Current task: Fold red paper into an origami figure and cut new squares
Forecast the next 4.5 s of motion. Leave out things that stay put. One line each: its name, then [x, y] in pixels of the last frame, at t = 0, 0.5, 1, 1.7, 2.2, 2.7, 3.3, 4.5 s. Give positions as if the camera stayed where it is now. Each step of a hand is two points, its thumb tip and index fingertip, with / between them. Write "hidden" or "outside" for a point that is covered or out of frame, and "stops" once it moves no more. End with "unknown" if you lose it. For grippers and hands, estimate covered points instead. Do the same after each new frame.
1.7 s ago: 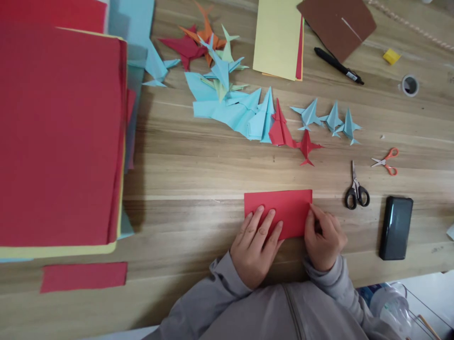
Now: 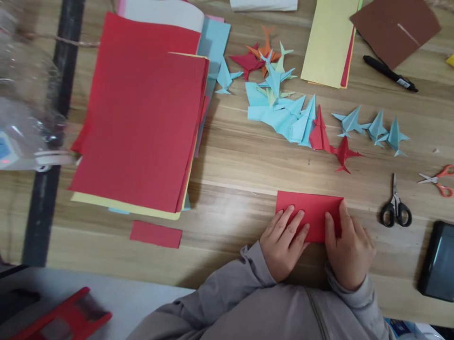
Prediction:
left hand: [306, 241]/[309, 227] [315, 252]/[309, 223] [308, 234]/[313, 220] [312, 232]/[316, 207] [306, 227]/[316, 206] [299, 245]/[307, 220] [292, 258]/[289, 229] [293, 246]/[293, 233]
right hand: [328, 216]/[341, 202] [328, 216]/[340, 202] [329, 214]/[340, 201] [330, 211]/[341, 196] [301, 231]/[314, 205] [301, 234]/[319, 206] [302, 234]/[318, 206] [337, 243]/[336, 221]

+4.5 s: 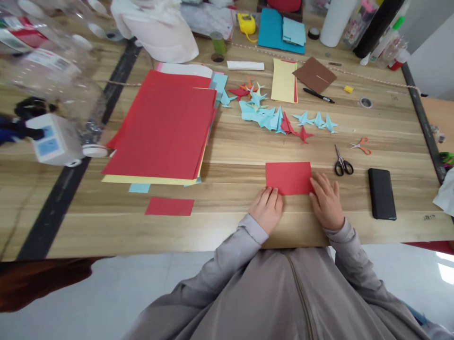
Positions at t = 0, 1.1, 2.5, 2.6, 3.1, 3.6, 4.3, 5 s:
folded red paper sheet: [289, 178] [281, 172] [278, 172] [278, 171] [280, 171] [285, 172] [297, 162] [293, 176]
left hand: [281, 201]/[280, 194] [286, 188]/[285, 186] [277, 183]/[284, 182] [274, 182]/[282, 181] [281, 186]/[287, 182] [276, 188]/[280, 187] [286, 164]/[286, 156] [295, 168]/[293, 168]
right hand: [312, 194]/[309, 180] [292, 189]/[287, 189] [300, 185]/[295, 186] [305, 184]/[300, 185] [297, 185]/[290, 184] [303, 184]/[297, 185] [317, 174]/[317, 174] [307, 176]/[308, 176]

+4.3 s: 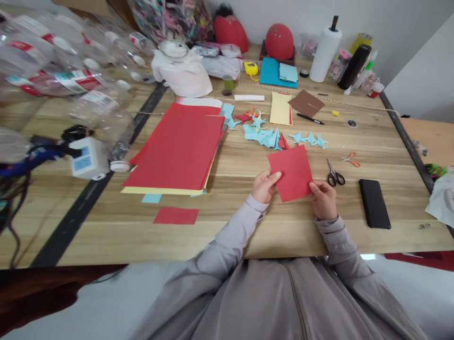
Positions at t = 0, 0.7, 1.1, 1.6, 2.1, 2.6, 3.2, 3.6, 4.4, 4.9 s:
folded red paper sheet: [292, 173] [288, 186] [294, 191] [301, 196] [293, 189] [290, 189] [297, 181] [291, 174] [303, 167] [280, 177]
left hand: [280, 174]/[282, 168] [289, 178]/[288, 179] [278, 175]/[285, 167] [283, 184]/[284, 177] [279, 173]/[277, 176] [277, 172]/[275, 177] [291, 189]/[285, 188] [294, 191]/[286, 188] [260, 175]/[262, 170] [283, 188]/[287, 189]
right hand: [310, 184]/[311, 184] [301, 186]/[303, 186] [299, 188]/[301, 191] [301, 196]/[292, 199] [313, 184]/[303, 185] [308, 185]/[302, 188] [313, 180]/[307, 181] [297, 190]/[300, 186] [309, 182]/[309, 182] [291, 182]/[296, 176]

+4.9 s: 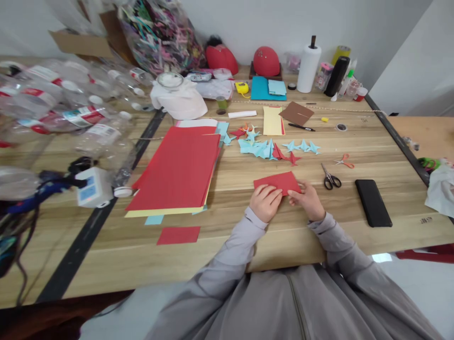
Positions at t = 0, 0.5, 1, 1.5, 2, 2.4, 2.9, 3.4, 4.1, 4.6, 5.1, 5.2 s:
folded red paper sheet: [277, 185] [274, 182] [270, 182] [270, 187] [276, 183] [281, 178] [272, 187] [278, 183] [282, 177] [268, 186] stops
left hand: [281, 196]/[285, 196] [279, 197]/[284, 195] [272, 194]/[279, 194] [282, 200]/[286, 197] [273, 197]/[279, 193] [253, 189]/[260, 183] [281, 198]/[287, 196] [267, 195]/[275, 191] [257, 183]/[254, 174] [268, 183]/[264, 180] [264, 181]/[261, 179] [265, 181]/[262, 178]
right hand: [288, 189]/[293, 183] [285, 196]/[280, 196] [298, 190]/[293, 191] [287, 196]/[282, 198] [292, 190]/[289, 191] [300, 184]/[296, 187] [287, 194]/[285, 196] [293, 191]/[290, 192] [305, 182]/[305, 184] [289, 190]/[291, 194] [289, 191]/[290, 197] [288, 191]/[290, 198]

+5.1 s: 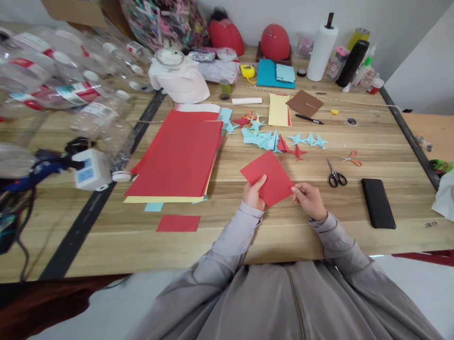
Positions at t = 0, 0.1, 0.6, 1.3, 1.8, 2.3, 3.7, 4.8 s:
folded red paper sheet: [268, 178] [269, 178] [264, 176] [262, 175] [255, 172] [263, 175] [272, 188] [271, 188]
black-handled scissors: [335, 175] [335, 175] [335, 173] [320, 177] [300, 184] hidden [300, 190] [299, 189]
left hand: [267, 175]/[264, 172] [268, 175]/[265, 172] [267, 174]/[262, 170] [263, 173]/[260, 169] [257, 171]/[255, 168] [261, 175]/[269, 171] [266, 184]/[262, 179] [265, 184]/[261, 180]
right hand: [293, 187]/[293, 193] [292, 187]/[293, 193] [326, 177]/[325, 179] [322, 181]/[325, 173] [299, 190]/[292, 183] unknown

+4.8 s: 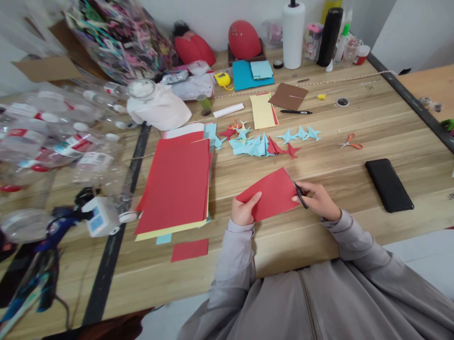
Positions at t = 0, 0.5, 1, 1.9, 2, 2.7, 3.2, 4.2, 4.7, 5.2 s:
folded red paper sheet: [270, 195] [270, 195] [270, 194] [274, 198] [279, 206] [271, 187] [251, 182] [252, 183] [253, 183] [261, 185]
black-handled scissors: [297, 191] [297, 190] [302, 188] [307, 183] [308, 184] [309, 181] [297, 196] [291, 207] [291, 207] [295, 202]
left hand: [262, 192]/[258, 189] [262, 192]/[259, 188] [262, 192]/[258, 188] [265, 195]/[263, 191] [270, 199]/[269, 198] [277, 190]/[270, 183] [254, 181]/[252, 178] [256, 181]/[253, 178] [257, 182]/[254, 179] [269, 194]/[263, 181]
right hand: [291, 199]/[290, 193] [290, 199]/[290, 194] [294, 194]/[291, 186] [296, 198]/[295, 180] [296, 196]/[296, 181] [294, 190]/[298, 180] [308, 192]/[285, 202] [301, 206]/[280, 218] [301, 206]/[281, 218] [307, 199]/[284, 214]

